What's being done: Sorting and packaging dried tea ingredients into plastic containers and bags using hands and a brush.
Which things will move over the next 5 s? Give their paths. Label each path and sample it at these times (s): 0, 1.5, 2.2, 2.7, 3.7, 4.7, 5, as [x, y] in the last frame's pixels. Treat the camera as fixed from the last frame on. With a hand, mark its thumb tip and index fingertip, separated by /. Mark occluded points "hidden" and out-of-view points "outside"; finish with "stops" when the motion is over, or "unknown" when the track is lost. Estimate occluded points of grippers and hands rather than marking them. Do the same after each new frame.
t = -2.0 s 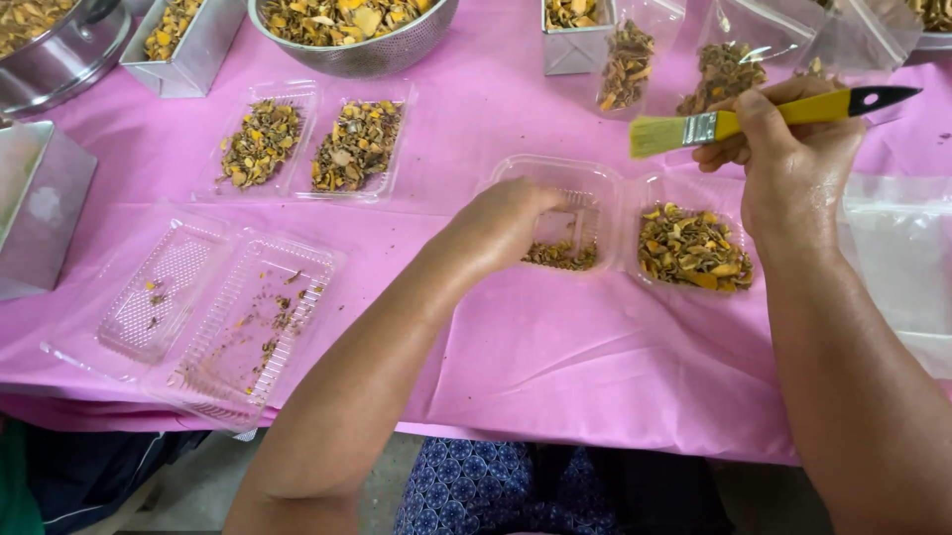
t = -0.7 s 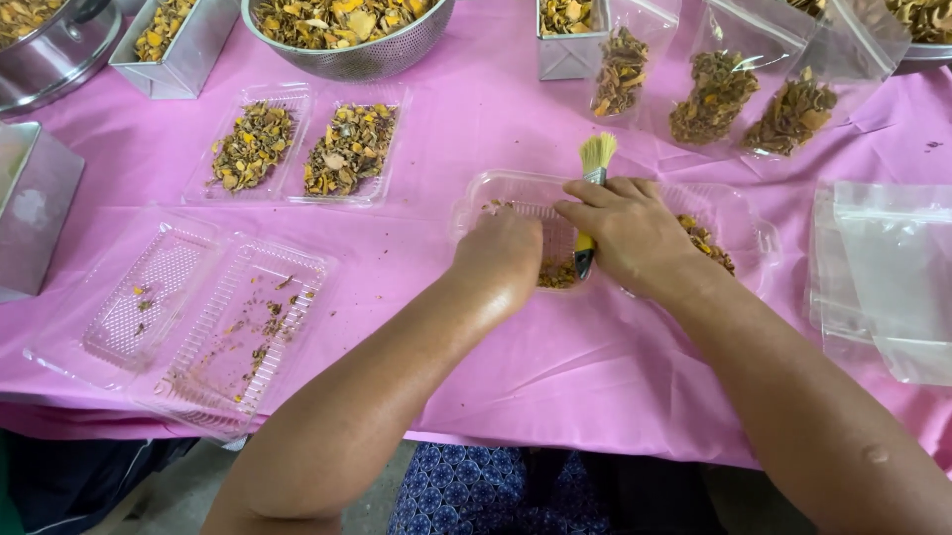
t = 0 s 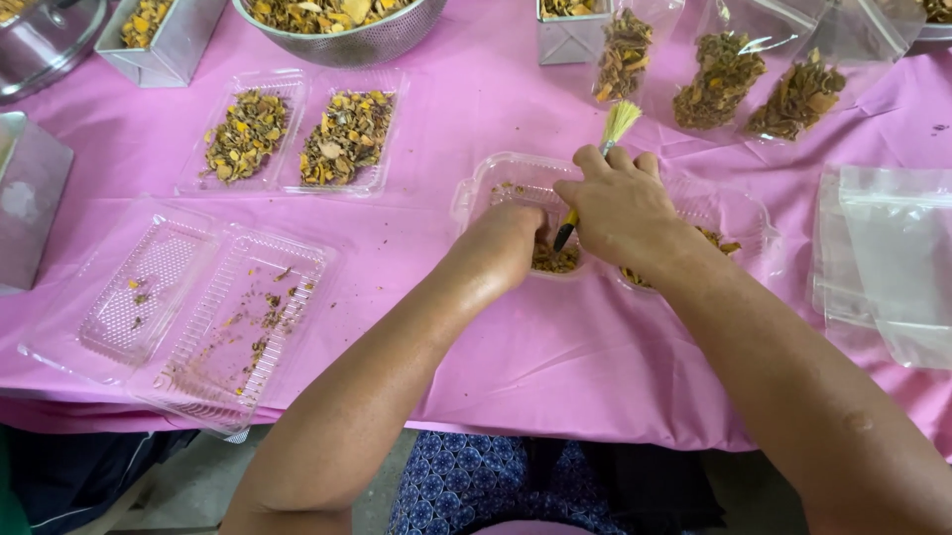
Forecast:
yellow-handled paintbrush: [595, 175] [595, 172] [606, 151] [687, 146] [640, 177] [685, 157] [687, 156]
clear hinged plastic container with rounded corners: [610, 223] [614, 218] [628, 215] stops
pinch of dried tea pieces: hidden hidden [555, 219] [547, 209] [526, 210] [542, 198] [549, 198]
left hand: [527, 253]/[541, 253] [583, 273]/[567, 251] [557, 231]/[557, 217] [551, 210]/[542, 212] [536, 202]/[541, 184] [550, 187]/[544, 171] [552, 188]/[554, 174]
right hand: [588, 216]/[574, 209] [593, 213]/[566, 199] [611, 187]/[563, 159] [671, 125]/[648, 133] [630, 153]/[609, 172] [677, 135]/[662, 147] [674, 135]/[652, 158]

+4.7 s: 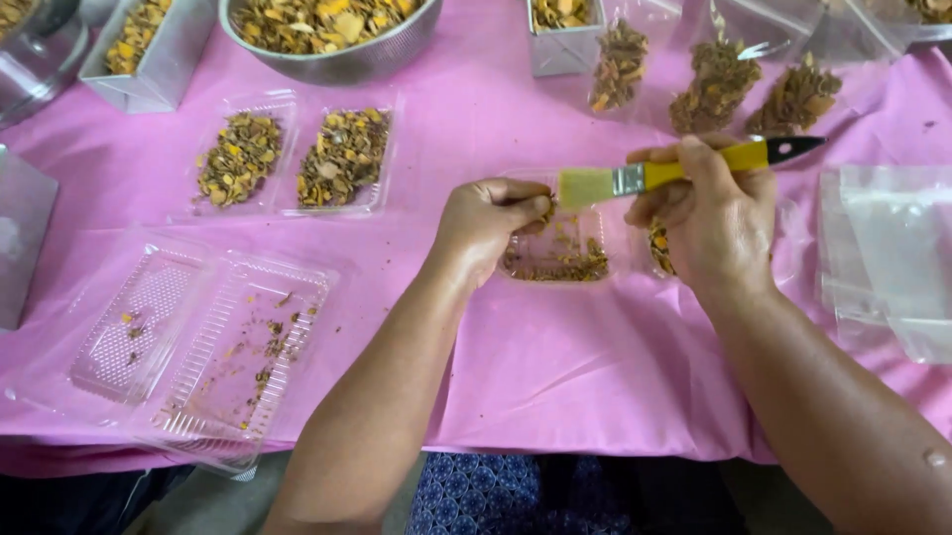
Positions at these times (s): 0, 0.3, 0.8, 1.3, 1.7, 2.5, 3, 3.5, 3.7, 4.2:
yellow-handled paintbrush: [689, 168] [691, 167] [677, 181] [706, 161] [681, 169] [694, 162] [809, 114] [804, 113] [799, 116] [617, 173]
pinch of dried tea pieces: [541, 213] [549, 213] [543, 207] [548, 215] [552, 217] [534, 199] [675, 211] hidden hidden hidden
left hand: [549, 201]/[542, 185] [552, 202]/[552, 188] [544, 197]/[544, 186] [553, 203]/[551, 190] [562, 206]/[558, 185] [540, 189]/[535, 175] [681, 207]/[697, 194] [716, 203]/[698, 212] [731, 217]/[690, 219] [502, 215]/[513, 220]
right hand: [679, 147]/[665, 159] [677, 147]/[656, 170] [666, 159]/[643, 186] [693, 136]/[671, 157] [666, 147]/[656, 166] [680, 146]/[674, 158] [798, 87]/[769, 106] [787, 98]/[759, 109] [786, 103]/[751, 114] [604, 202]/[586, 178]

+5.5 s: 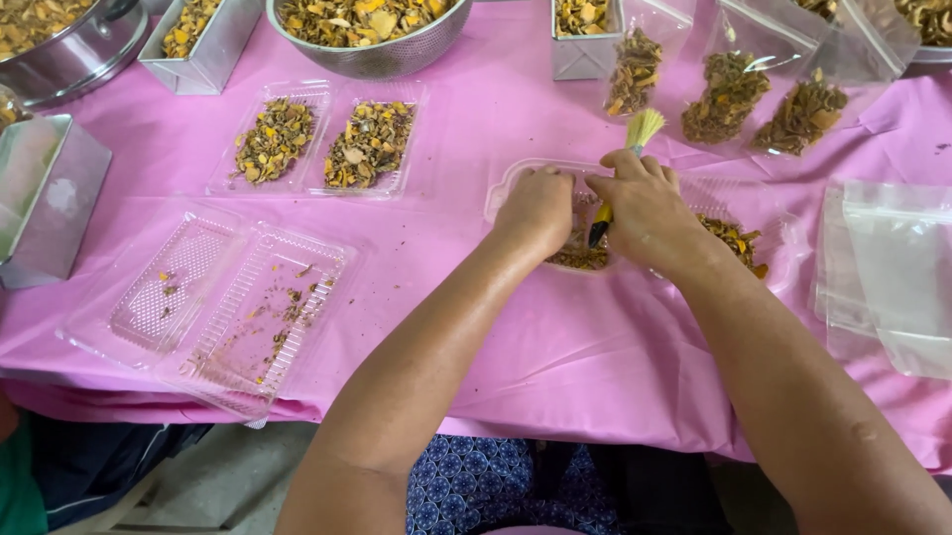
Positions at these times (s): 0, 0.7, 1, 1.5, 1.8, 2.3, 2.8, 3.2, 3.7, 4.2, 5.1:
left hand: [556, 201]/[569, 193] [568, 227]/[587, 217] [570, 230]/[587, 235] [544, 238]/[549, 253] [553, 225]/[566, 233] [556, 254]/[568, 252] [559, 268]/[560, 242] [572, 254]/[577, 255] [603, 270]/[599, 261] [610, 285]/[609, 266] [609, 279]/[612, 264]
right hand: [625, 222]/[590, 192] [630, 220]/[593, 188] [629, 217]/[591, 188] [617, 219]/[586, 195] [613, 221]/[591, 201] [606, 224]/[586, 206] [616, 222]/[588, 199] [619, 223]/[590, 198] [622, 218]/[587, 194] [618, 220]/[588, 193] [631, 219]/[598, 191]

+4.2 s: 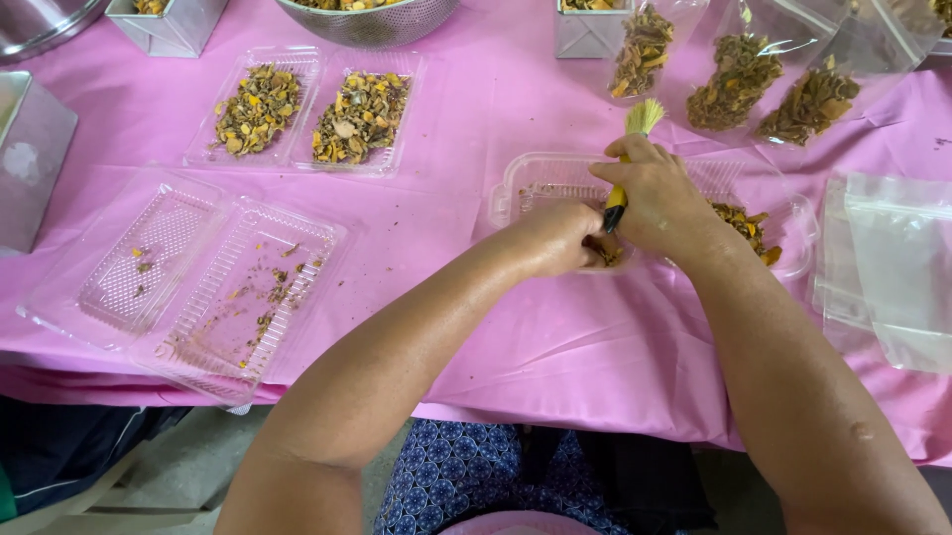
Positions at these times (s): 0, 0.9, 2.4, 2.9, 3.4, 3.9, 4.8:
yellow-handled paintbrush: [628, 169] [639, 169] [710, 161] [748, 141] [720, 148] [730, 149] [719, 143]
clear hinged plastic container with rounded corners: [649, 214] [654, 213] [671, 210] stops
left hand: [608, 271]/[607, 252] [607, 265]/[610, 250] [581, 175]/[583, 166] [585, 171]/[584, 159] [586, 172]/[586, 162] [587, 186]/[596, 172] [581, 172]/[582, 157]
right hand: [618, 204]/[588, 175] [631, 204]/[598, 174] [707, 122]/[684, 158] [744, 99]/[715, 136] [711, 112]/[696, 150] [715, 113]/[696, 147] [715, 106]/[697, 135]

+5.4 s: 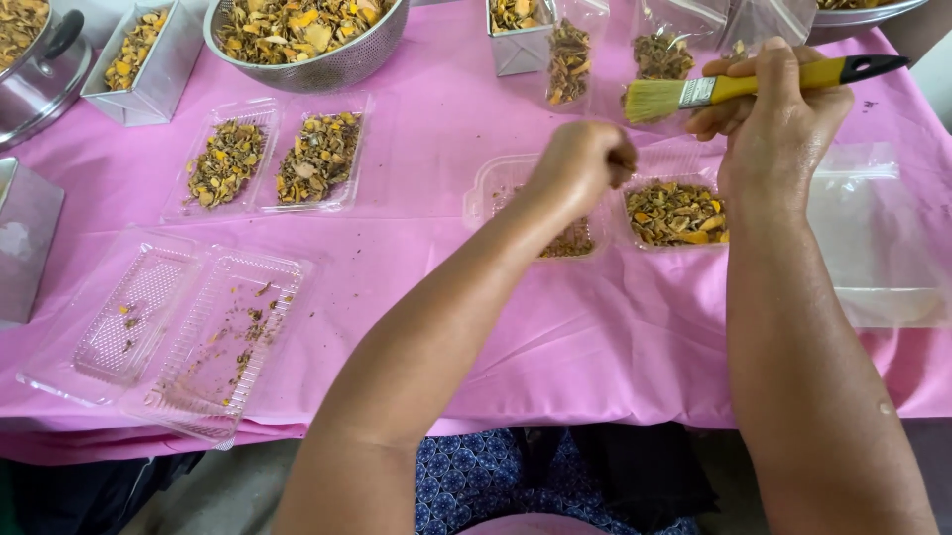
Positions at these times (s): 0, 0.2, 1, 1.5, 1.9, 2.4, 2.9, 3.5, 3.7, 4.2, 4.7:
yellow-handled paintbrush: [763, 83] [768, 82] [690, 119] [728, 116] [732, 117] [807, 75] [818, 97] [571, 170] [569, 171] [567, 171] [561, 176]
clear hinged plastic container with rounded corners: [613, 204] [613, 204] [613, 204] [613, 204] [613, 204] [613, 204] [613, 204] [609, 209] [603, 212] [602, 212] [595, 212]
pinch of dried tea pieces: [619, 172] [669, 185] hidden hidden hidden hidden hidden hidden hidden hidden hidden
left hand: [620, 161]/[635, 178] [670, 176]/[648, 161] [480, 346]/[501, 353] [447, 372]/[458, 370] [490, 210]/[505, 176] [617, 173]/[630, 145] [523, 222]/[536, 224] [535, 251]/[538, 242] [548, 251]/[551, 236] [506, 259]/[517, 252] [544, 255]/[538, 238]
right hand: [761, 48]/[735, 84] [762, 45]/[733, 81] [719, 65]/[700, 97] [760, 71]/[746, 96] [744, 57]/[725, 93] [789, 47]/[759, 78] [796, 58]/[767, 93] [571, 183]/[553, 172] [563, 187]/[549, 172] [554, 191]/[546, 174] [552, 186]/[540, 176]

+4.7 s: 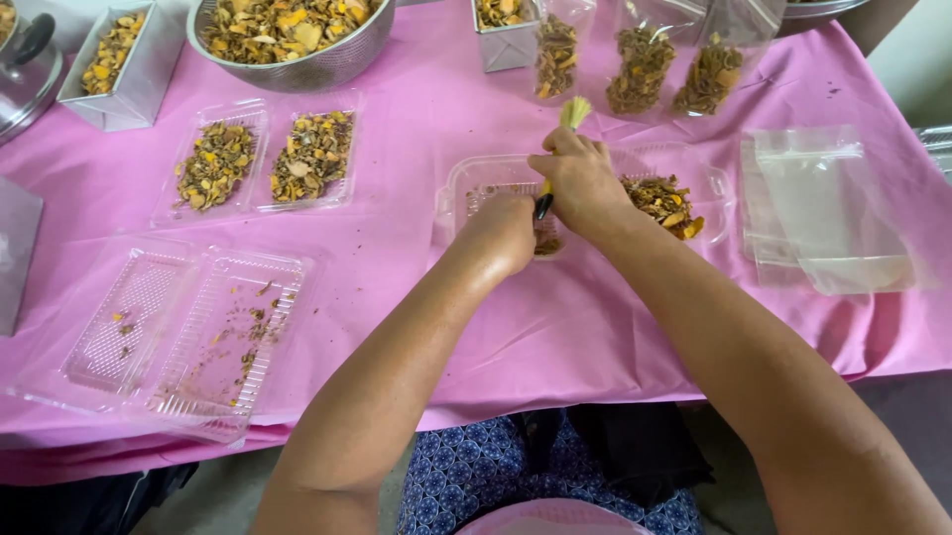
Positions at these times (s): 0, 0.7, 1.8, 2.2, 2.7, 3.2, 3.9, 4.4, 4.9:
yellow-handled paintbrush: [556, 163] [554, 164] [512, 196] [522, 179] stops
clear hinged plastic container with rounded corners: [586, 201] [585, 200] [583, 205] [580, 210] [585, 219] [578, 217] [571, 211] stops
left hand: [541, 242]/[533, 227] [532, 252]/[548, 259] [446, 186]/[438, 172] [459, 206]/[462, 204] [456, 200]/[459, 201] [448, 202]/[453, 201] [441, 198]/[444, 200] [445, 197]/[448, 200] [421, 178]/[432, 173]
right hand: [542, 177]/[531, 168] [537, 182]/[528, 165] [539, 205]/[518, 202] [544, 259]/[527, 261] [525, 271]/[474, 281] [564, 276]/[533, 289] [519, 261]/[521, 267] [641, 181]/[627, 176] [777, 232]/[789, 197]

